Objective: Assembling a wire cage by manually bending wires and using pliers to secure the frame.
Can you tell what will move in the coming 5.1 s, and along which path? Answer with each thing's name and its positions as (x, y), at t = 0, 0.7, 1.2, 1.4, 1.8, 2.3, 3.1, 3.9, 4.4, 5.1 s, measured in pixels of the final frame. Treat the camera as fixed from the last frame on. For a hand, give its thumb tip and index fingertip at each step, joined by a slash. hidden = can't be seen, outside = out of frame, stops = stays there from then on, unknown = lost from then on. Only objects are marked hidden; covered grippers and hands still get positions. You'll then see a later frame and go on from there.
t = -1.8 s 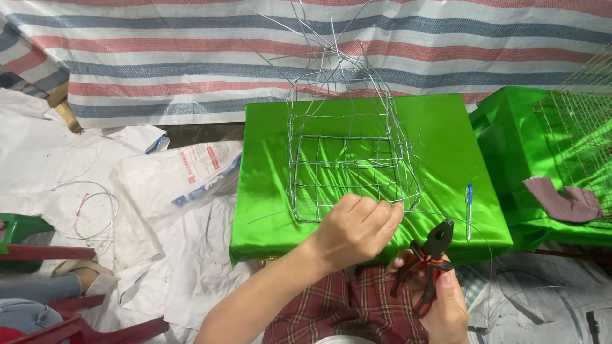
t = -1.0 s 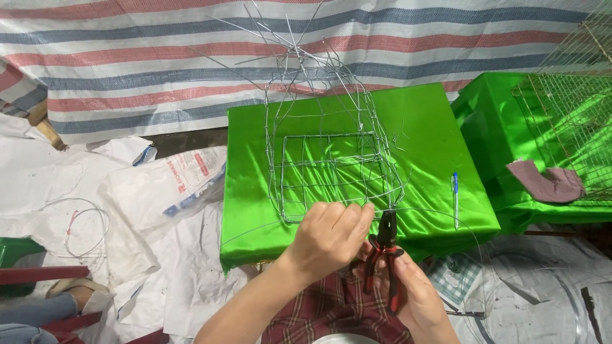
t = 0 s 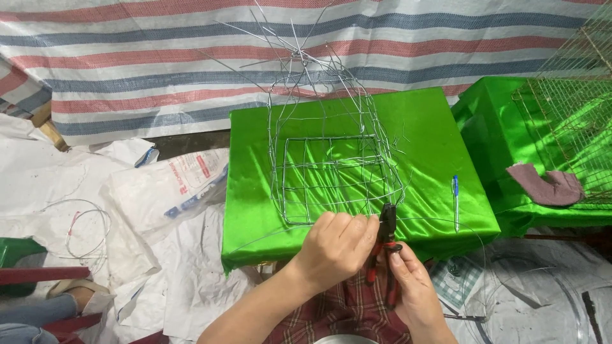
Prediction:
red and black pliers: (385, 246) (388, 249) (397, 256) (400, 258) (402, 261) (410, 273) (422, 267) (445, 216) (411, 176) (402, 172)
short wire piece: (308, 225) (307, 229) (315, 234) (317, 230) (321, 230) (348, 228) (286, 240) (290, 250) (293, 245) (327, 207)
left hand: (372, 220)/(375, 217) (375, 222)/(378, 223) (384, 230)/(382, 232) (384, 234)/(386, 233) (386, 235)/(389, 235) (375, 230)/(379, 227) (244, 206)/(266, 189) (245, 228)/(266, 210) (268, 221)/(276, 198) (267, 195)/(276, 181)
right hand: (392, 256)/(381, 244) (379, 267)/(376, 250) (384, 270)/(381, 265) (387, 273)/(382, 273) (388, 275)/(383, 277) (398, 287)/(389, 278) (419, 265)/(406, 254) (433, 230)/(444, 212) (411, 190)/(422, 182) (449, 197)/(453, 179)

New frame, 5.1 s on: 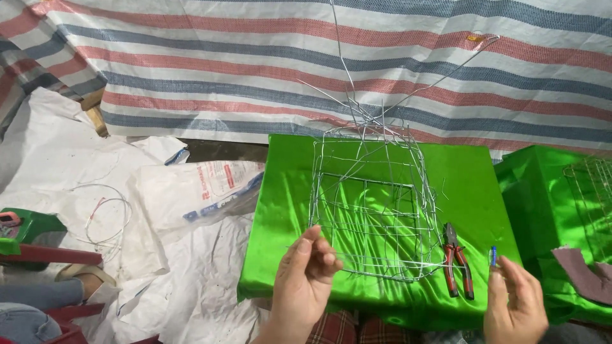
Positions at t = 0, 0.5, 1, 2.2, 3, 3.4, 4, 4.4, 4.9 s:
silver wire cage frame: (371, 201) (371, 201) (371, 201) (376, 200) (386, 202) (384, 205) stops
short wire piece: (368, 273) (405, 274) (432, 268) (401, 227) (418, 235) (417, 230) (408, 230) (412, 232) (418, 231)
left hand: (307, 246)/(319, 233) (332, 262)/(348, 252) (299, 229)/(308, 216) (333, 217)/(339, 196) (375, 229)/(380, 209) (368, 228)/(376, 211) (362, 228)/(368, 207) stops
right hand: (493, 278)/(498, 258) (477, 280)/(463, 276) (501, 246)/(486, 247) (443, 226)/(431, 225) (482, 228)/(480, 231) (473, 216)/(473, 221) (471, 212)/(467, 217) (470, 214)/(464, 218) (475, 213)/(470, 220)

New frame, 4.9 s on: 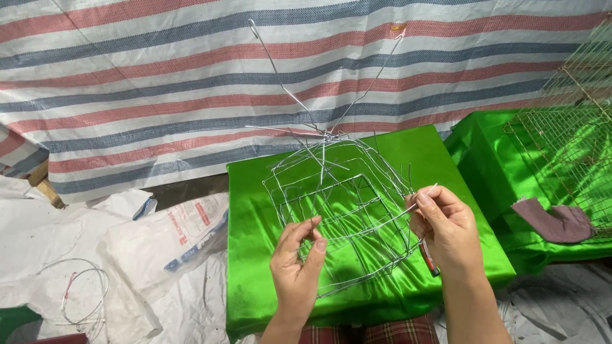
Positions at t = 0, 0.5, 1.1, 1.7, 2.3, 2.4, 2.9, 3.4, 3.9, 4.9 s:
short wire piece: (375, 227) (384, 225) (404, 219) (407, 229) (407, 238) (396, 239) (386, 229) (387, 230) (396, 228) (412, 230)
left hand: (321, 242)/(319, 223) (330, 242)/(327, 219) (339, 244)/(327, 221) (331, 250)/(325, 231) (328, 254)/(322, 234) (331, 255)/(322, 235) (329, 249)/(320, 227) (328, 250)/(325, 230) (343, 254)/(335, 233) (380, 284)/(368, 256)
right hand: (420, 197)/(417, 205) (427, 191)/(425, 200) (429, 192)/(429, 201) (439, 191)/(432, 201) (458, 196)/(449, 202) (446, 198)/(438, 204) (440, 199)/(430, 205) (437, 200)/(425, 208) (442, 199)/(432, 206) (429, 167)/(422, 174)

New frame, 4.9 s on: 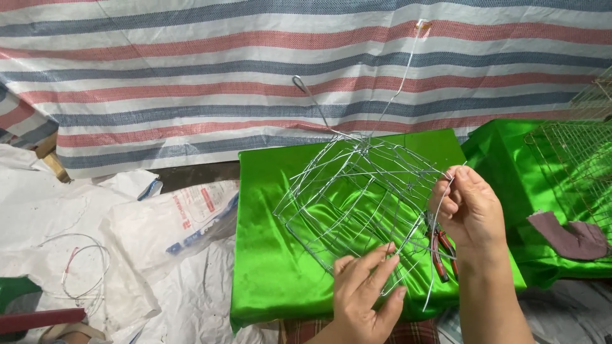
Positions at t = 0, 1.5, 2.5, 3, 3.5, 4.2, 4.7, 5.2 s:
silver wire cage frame: (359, 205) (371, 199) (367, 196) (365, 195) (360, 195) (357, 197) stops
short wire piece: (433, 234) (381, 137) (448, 181) (425, 194) (449, 201) (461, 171) (430, 189) (424, 189)
left hand: (404, 287)/(394, 258) (397, 271)/(388, 242) (366, 251)/(357, 226) (316, 219)/(310, 199) (310, 212)/(304, 190) (305, 217)/(291, 193) (298, 216)/(296, 197) (301, 224)/(282, 199)
right hand: (458, 171)/(449, 178) (440, 127)/(425, 136) (448, 149)/(434, 156) (432, 182)/(417, 189) (453, 186)/(437, 189) (461, 193)/(459, 186) (445, 212)/(438, 209) (419, 194)/(414, 176)

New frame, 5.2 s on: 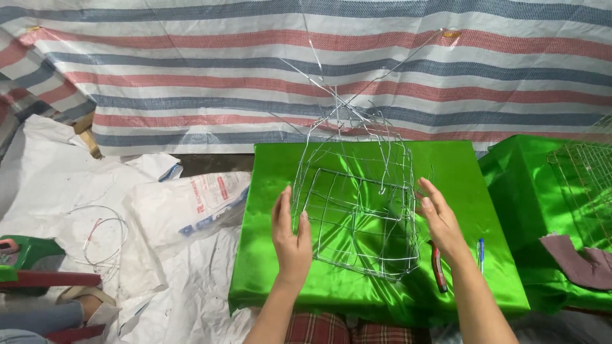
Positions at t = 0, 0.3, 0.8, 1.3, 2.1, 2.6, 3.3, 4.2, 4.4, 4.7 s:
left hand: (302, 214)/(286, 188) (287, 195)/(287, 177) (279, 178)/(276, 156) (319, 242)/(273, 195) (315, 242)/(268, 190) (302, 226)/(258, 185) (341, 253)/(281, 202) (331, 219)/(284, 184) (328, 216)/(284, 182) (328, 214)/(284, 183)
right hand: (423, 199)/(421, 181) (411, 211)/(402, 196) (397, 235)/(394, 220) (388, 245)/(395, 224) (391, 239)/(395, 225) (397, 238)/(397, 231) (396, 241)/(394, 235) stops

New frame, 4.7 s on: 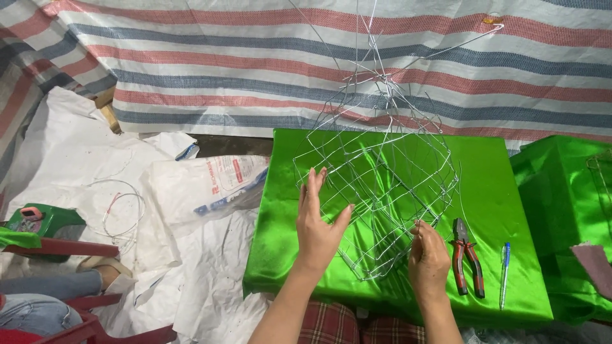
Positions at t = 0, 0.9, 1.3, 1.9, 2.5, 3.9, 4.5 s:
silver wire cage frame: (379, 180) (380, 178) (378, 177) (380, 177) (386, 188) (391, 192) (385, 185)
left hand: (352, 206)/(310, 171) (364, 229)/(328, 192) (360, 224)/(329, 193) (334, 214)/(314, 170) (338, 213)/(301, 156) (375, 265)/(320, 217) (411, 230)/(373, 208)
right hand: (419, 235)/(414, 231) (427, 226)/(426, 221) (426, 224)/(424, 220) (405, 246)/(404, 239) (433, 237)/(431, 232) (445, 233)/(445, 222) (424, 248)/(437, 236)

